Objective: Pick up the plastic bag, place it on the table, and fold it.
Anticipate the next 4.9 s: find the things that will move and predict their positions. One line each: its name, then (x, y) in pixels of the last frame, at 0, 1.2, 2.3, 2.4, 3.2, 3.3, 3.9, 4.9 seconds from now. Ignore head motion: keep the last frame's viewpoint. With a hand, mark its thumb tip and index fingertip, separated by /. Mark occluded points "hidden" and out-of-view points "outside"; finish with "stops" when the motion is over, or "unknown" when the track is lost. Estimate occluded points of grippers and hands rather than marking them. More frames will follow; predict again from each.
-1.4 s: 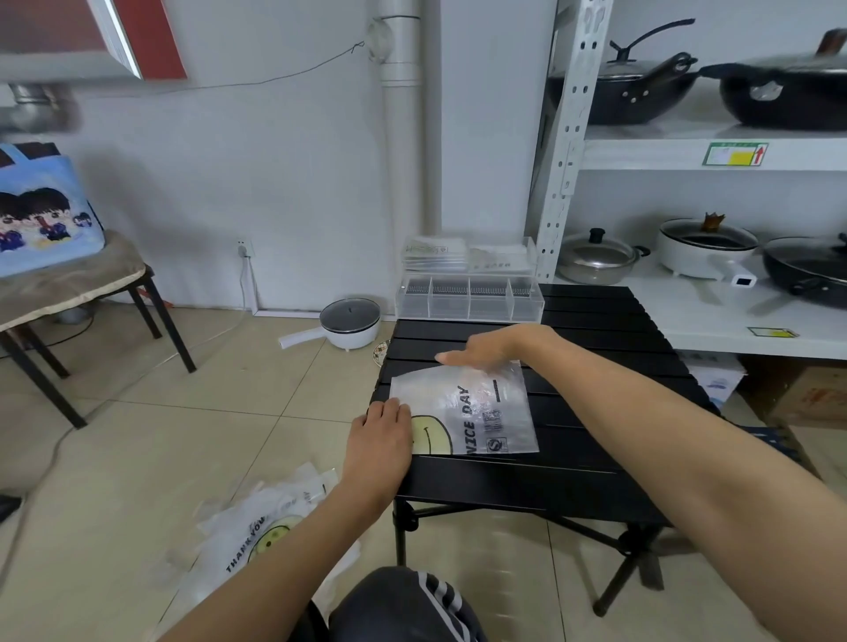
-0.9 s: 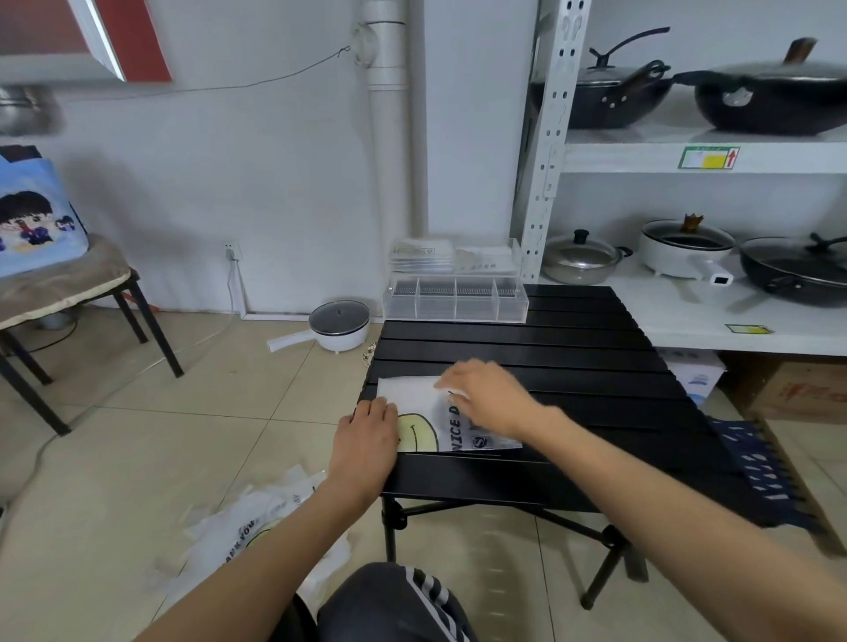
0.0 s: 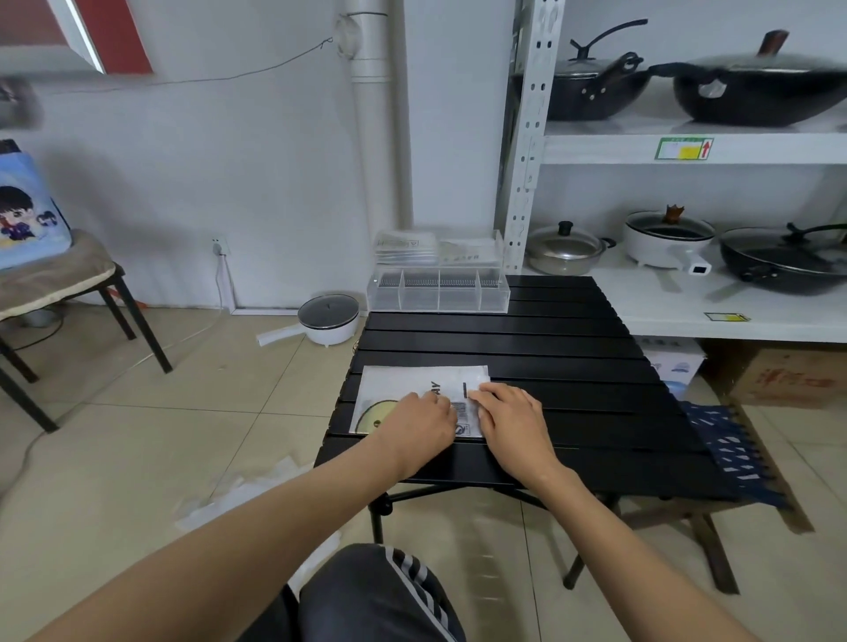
white smiley-face plastic bag: (421, 389) (422, 396) (424, 389) (424, 389) (425, 341) (419, 322) (459, 215) (461, 239)
left hand: (424, 426)/(442, 404) (396, 414)/(401, 408) (388, 392)/(391, 390) (388, 392)/(398, 382) (390, 370)/(408, 341) (388, 350)/(399, 323) (423, 234)/(440, 229) (449, 237)/(444, 250)
right hand: (482, 406)/(470, 395) (462, 428)/(453, 408) (470, 409)/(464, 390) (472, 411)/(465, 388) (470, 356)/(471, 311) (463, 338)/(449, 302) (493, 237)/(479, 222) (480, 235)/(475, 237)

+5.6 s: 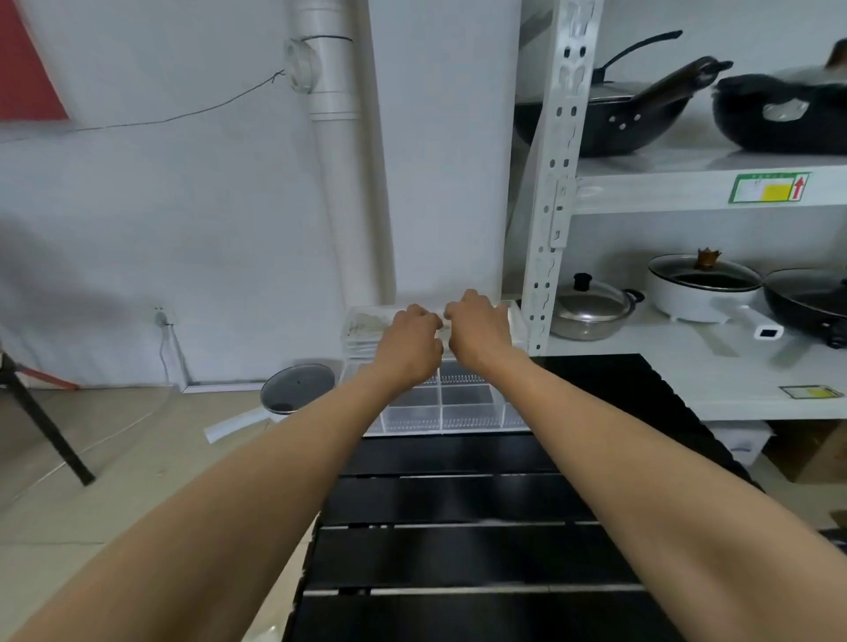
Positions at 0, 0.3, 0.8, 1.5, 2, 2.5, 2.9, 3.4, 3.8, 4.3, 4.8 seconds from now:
white smiley-face plastic bag: outside outside outside outside outside outside outside outside outside outside (238, 545)
left hand: (433, 335)/(437, 322) (362, 394)/(368, 369) (98, 638)/(115, 613) outside outside outside outside outside outside outside (87, 531)/(95, 462)
right hand: (464, 331)/(449, 314) (380, 387)/(371, 375) (120, 611)/(122, 598) outside outside outside outside outside outside/(78, 602) (95, 571)/(113, 552) (396, 413)/(376, 412)

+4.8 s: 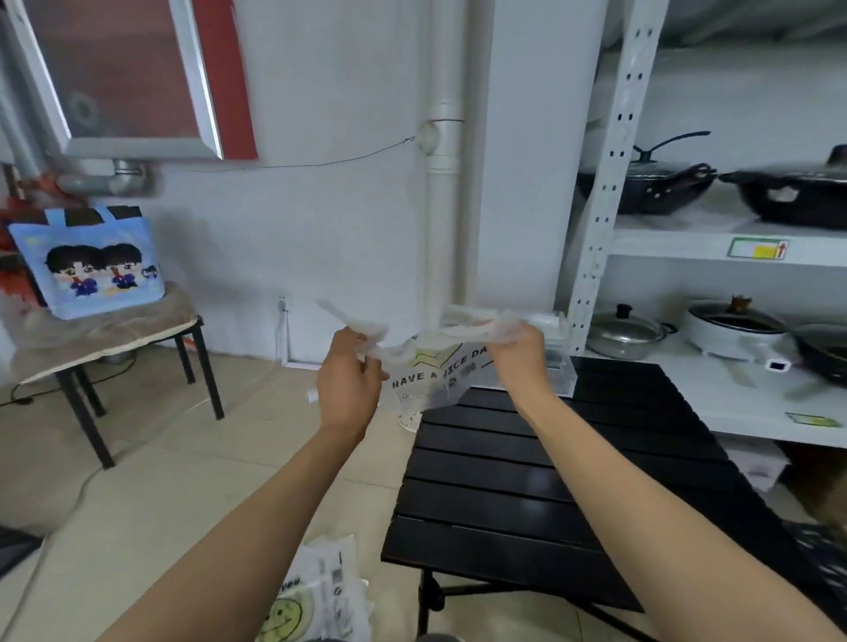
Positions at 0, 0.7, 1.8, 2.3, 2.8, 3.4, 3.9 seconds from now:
white smiley-face plastic bag: (430, 364) (509, 456) (514, 454) (520, 462) (522, 470) (524, 481) (529, 477)
left hand: (370, 353)/(373, 329) (446, 488)/(452, 470) (437, 473)/(444, 487) (440, 507)/(447, 486) (424, 565)/(436, 475) (437, 543)/(474, 507) (454, 548)/(470, 488)
right hand: (490, 337)/(479, 337) (570, 484)/(547, 477) (557, 514)/(565, 519) (592, 535)/(599, 578) (649, 595)/(608, 523) (596, 589)/(584, 543) (610, 511)/(594, 517)

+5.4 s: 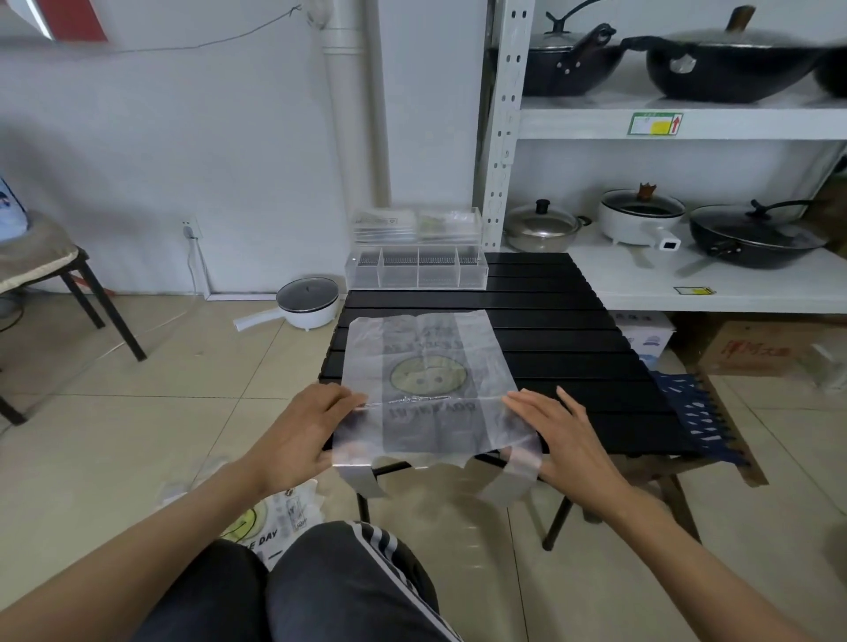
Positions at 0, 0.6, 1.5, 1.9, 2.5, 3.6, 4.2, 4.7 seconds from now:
white smiley-face plastic bag: (427, 384) (423, 362) (426, 357) (426, 347) (424, 345) (421, 342) (423, 339) (431, 347)
left hand: (339, 443)/(365, 401) (346, 402)/(378, 388) (362, 396)/(369, 382) (359, 375)/(345, 384) (377, 364)/(378, 353) (422, 387)/(427, 384) (425, 376)/(438, 368) (385, 416)/(390, 411)
right hand: (510, 448)/(505, 397) (492, 398)/(485, 380) (498, 378)/(488, 386) (486, 361)/(509, 377) (484, 348)/(475, 340) (480, 391)/(462, 387) (478, 389)/(470, 378) (446, 398)/(435, 392)

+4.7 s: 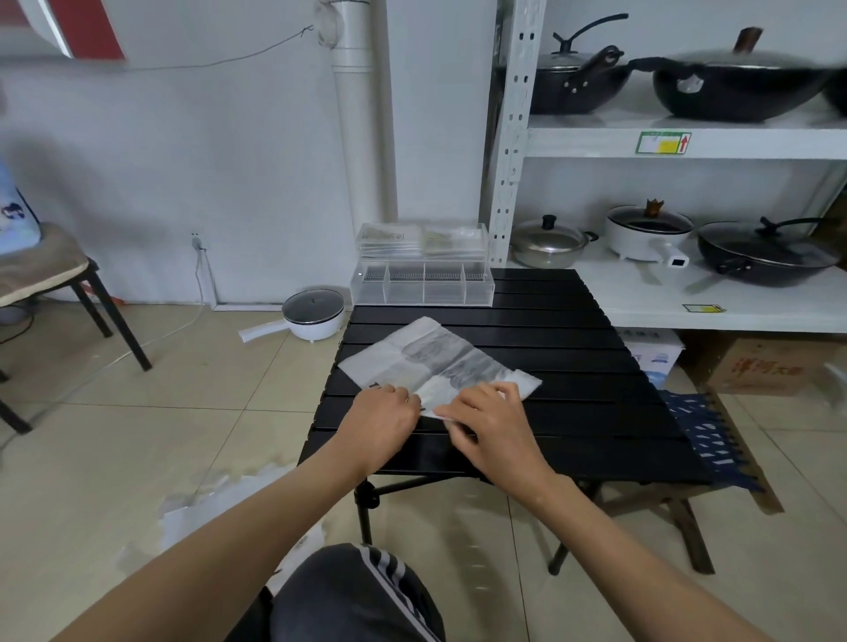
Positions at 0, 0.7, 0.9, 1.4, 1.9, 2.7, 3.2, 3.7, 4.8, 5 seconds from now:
white smiley-face plastic bag: (437, 367) (417, 395) (420, 404) (418, 377) (411, 383) (414, 376) (413, 391) (408, 409) (403, 398) (405, 399)
left hand: (389, 436)/(394, 432) (354, 423)/(370, 411) (348, 403)/(366, 399) (360, 396)/(344, 377) (381, 409)/(388, 400) (423, 410)/(436, 395) (392, 426)/(401, 416) (372, 438)/(391, 422) (373, 407)/(377, 392) (373, 409)/(376, 394)
right hand: (451, 420)/(440, 413) (474, 417)/(462, 416) (487, 404)/(474, 411) (471, 384)/(486, 408) (432, 398)/(426, 390) (471, 402)/(465, 402) (464, 426)/(462, 417) (445, 436)/(431, 414) (443, 408)/(427, 390) (447, 396)/(441, 389)

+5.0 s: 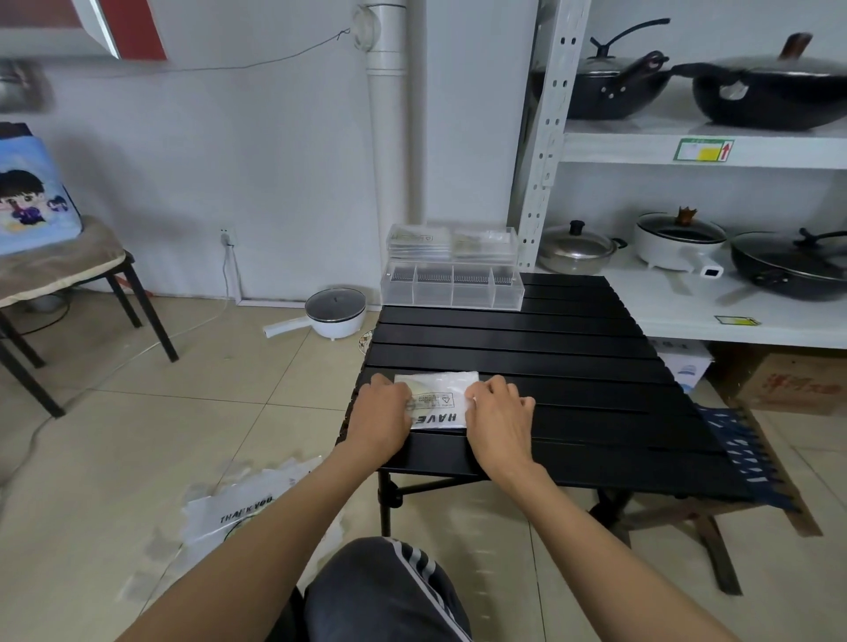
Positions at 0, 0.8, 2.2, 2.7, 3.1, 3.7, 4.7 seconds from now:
white smiley-face plastic bag: (437, 400) (443, 367) (481, 233) (476, 246) (476, 249) (484, 240) (484, 240)
left hand: (403, 409)/(406, 394) (405, 388)/(430, 360) (449, 235)/(460, 236) (463, 231)/(459, 243) (468, 237)/(466, 247) (433, 245)/(436, 235) (205, 432)/(201, 421)
right hand: (478, 399)/(471, 391) (479, 370)/(499, 342) (513, 236)/(501, 240) (504, 230)/(500, 233) (490, 240)/(487, 246) (445, 245)/(441, 237) (233, 409)/(229, 419)

